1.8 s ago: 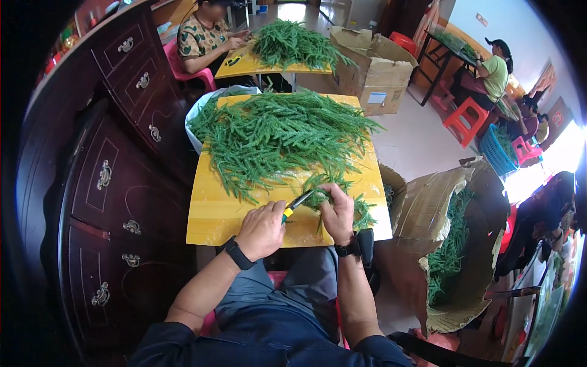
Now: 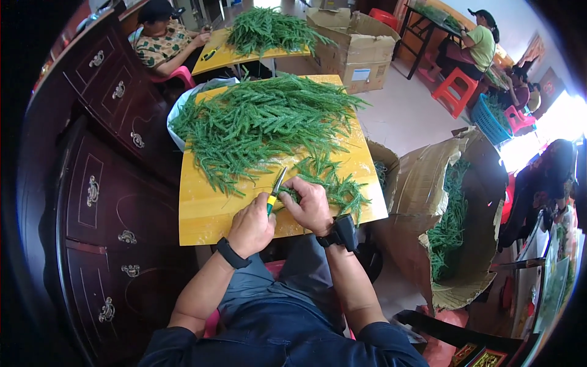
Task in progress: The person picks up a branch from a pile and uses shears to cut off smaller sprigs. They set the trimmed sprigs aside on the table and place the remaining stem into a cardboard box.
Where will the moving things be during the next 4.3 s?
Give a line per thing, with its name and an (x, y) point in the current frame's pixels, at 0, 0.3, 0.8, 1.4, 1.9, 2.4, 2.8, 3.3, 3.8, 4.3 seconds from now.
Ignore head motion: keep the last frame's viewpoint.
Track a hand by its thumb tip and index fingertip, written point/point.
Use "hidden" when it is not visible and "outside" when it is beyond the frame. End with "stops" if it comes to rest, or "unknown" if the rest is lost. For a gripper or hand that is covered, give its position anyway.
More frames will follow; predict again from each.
yellow and green handled pliers: (272, 197) (270, 193) (274, 195) (275, 201) (275, 206) (277, 204) (270, 206) (246, 196) (252, 200) (261, 201)
small green sprig: (291, 195) (292, 194) (291, 195) (288, 201) (289, 205) (291, 204) (302, 203) (353, 193) hidden hidden
left hand: (272, 215)/(267, 201) (272, 210)/(268, 198) (273, 213)/(269, 198) (272, 219)/(270, 202) (275, 223)/(276, 208) (280, 219)/(276, 207) (277, 218)/(279, 213) (250, 206)/(258, 200) (255, 210)/(262, 205) (263, 212)/(271, 207)
right hand: (285, 194)/(288, 187) (287, 193)/(292, 187) (285, 194)/(290, 188) (283, 199)/(287, 193) (283, 204)/(286, 199) (285, 203)/(288, 196) (301, 190)/(301, 186) (360, 174)/(359, 173) (328, 179)/(334, 172) (343, 170)/(341, 168)

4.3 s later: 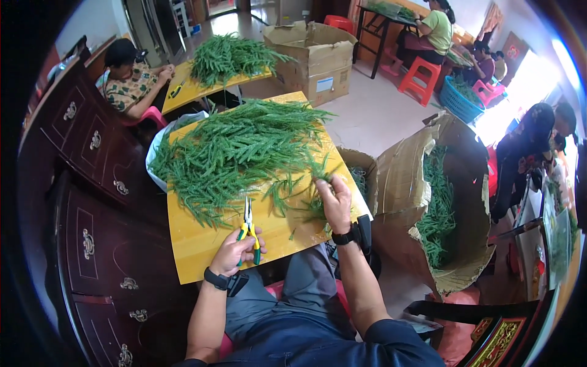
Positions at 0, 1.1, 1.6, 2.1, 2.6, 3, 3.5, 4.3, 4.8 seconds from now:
yellow and green handled pliers: (248, 228) (257, 214) (256, 216) (254, 217) (257, 217) (261, 218) (256, 215) (259, 221) (259, 223)
small green sprig: (318, 183) (301, 199) (297, 198) (282, 203) (278, 206) (278, 215) (271, 211) (272, 212) (272, 217)
left hand: (252, 239)/(258, 233) (257, 228)/(253, 209) (255, 232)/(250, 215) (256, 231)/(251, 222) (261, 232)/(257, 221) (263, 231)/(255, 217) (256, 230)/(251, 215) (261, 236)/(256, 221) (262, 238)/(257, 227)
right hand: (319, 184)/(318, 182) (309, 184)/(304, 188) (300, 189)/(295, 194) (303, 188)/(305, 182) (280, 206)/(280, 205) (277, 210)/(278, 208) (276, 214)/(278, 210) (280, 217)/(276, 214) (274, 218)/(275, 215)

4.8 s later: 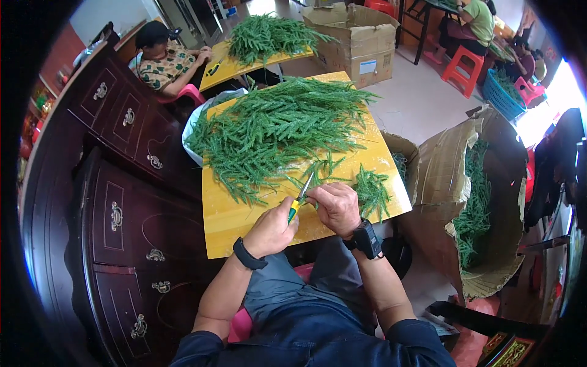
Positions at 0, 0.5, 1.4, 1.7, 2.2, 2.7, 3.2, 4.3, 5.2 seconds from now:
yellow and green handled pliers: (296, 204) (295, 211) (297, 213) (299, 210) (301, 214) (297, 213) (298, 216) (290, 218) (281, 216)
small green sprig: (311, 198) (307, 204) (309, 206) (312, 206) (312, 210) (308, 208) (309, 211) (373, 188) hidden
left hand: (298, 219)/(294, 207) (296, 225)/(294, 213) (298, 227)/(296, 220) (303, 224)/(297, 214) (307, 227)/(307, 223) (304, 230)/(305, 220) (303, 231)/(306, 222) (287, 223)/(303, 220) (280, 224)/(295, 219)
right hand: (313, 200)/(314, 196) (316, 202)/(312, 199) (309, 206)/(311, 203) (312, 203)/(314, 199) (311, 208)/(313, 202) (313, 209)/(308, 204) (312, 211)/(308, 207) (389, 175)/(387, 171) (320, 180)/(328, 171)

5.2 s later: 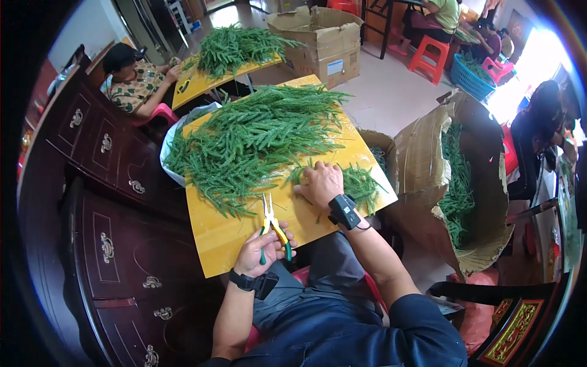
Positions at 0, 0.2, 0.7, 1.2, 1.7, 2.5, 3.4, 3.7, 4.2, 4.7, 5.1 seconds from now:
yellow and green handled pliers: (271, 224) (269, 224) (278, 221) (283, 221) (286, 216) (284, 214) (278, 209) (279, 214) (282, 218) (278, 213) (272, 213)
branched green sprig: (301, 174) (301, 174) (323, 174) (317, 178) (323, 179) (322, 176) (308, 180) (315, 179) (320, 178) (319, 179) (317, 194)
left hand: (272, 232)/(285, 225) (271, 233)/(284, 225) (281, 230)/(291, 223) (292, 235)/(295, 221) (294, 230)/(296, 217) (291, 228)/(289, 217) (288, 221)/(285, 216) (287, 227)/(283, 223) (290, 232)/(290, 221) (288, 224)/(289, 215) (279, 224)/(271, 216)
right hand: (304, 183)/(310, 173) (303, 185)/(309, 178) (330, 171)/(324, 168) (331, 179)/(320, 178) (334, 181)/(322, 178) (328, 180)/(322, 175) (321, 187)/(314, 180) (329, 180)/(319, 174) (335, 179)/(323, 173) (333, 182)/(324, 175) (338, 174)/(331, 161)

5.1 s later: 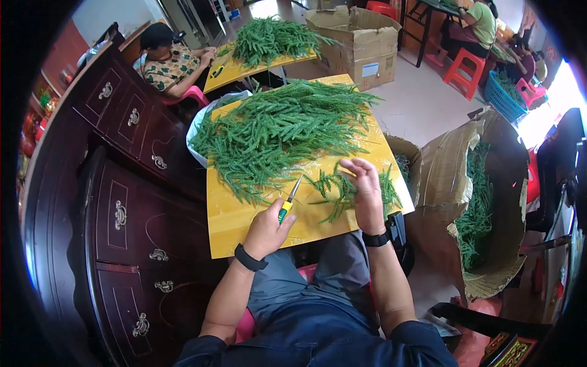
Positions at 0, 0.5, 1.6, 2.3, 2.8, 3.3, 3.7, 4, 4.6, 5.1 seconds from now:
yellow and green handled pliers: (287, 206) (291, 205) (302, 207) (305, 210) (307, 210) (310, 211) (312, 211) (312, 210) (286, 208) (260, 228)
branched green sprig: (334, 193) (323, 205) (322, 212) (319, 214) (322, 217) (329, 216) (332, 218) (333, 218) (352, 201) (372, 193)
left hand: (293, 217)/(286, 208) (297, 219)/(290, 207) (301, 220)/(298, 209) (304, 223)/(301, 211) (306, 224)/(303, 212) (311, 224)/(310, 209) (315, 226)/(314, 215) (315, 223)/(314, 217) (292, 223)/(287, 212) (263, 240)/(256, 226)
right hand: (358, 176)/(353, 162) (330, 192)/(330, 190) (322, 198)/(323, 200) (318, 200)/(318, 203) (319, 198)/(318, 203) (323, 200)/(324, 204) (324, 200)/(326, 204) (325, 200)/(326, 203) (360, 185)/(358, 173) (388, 185)/(390, 177)

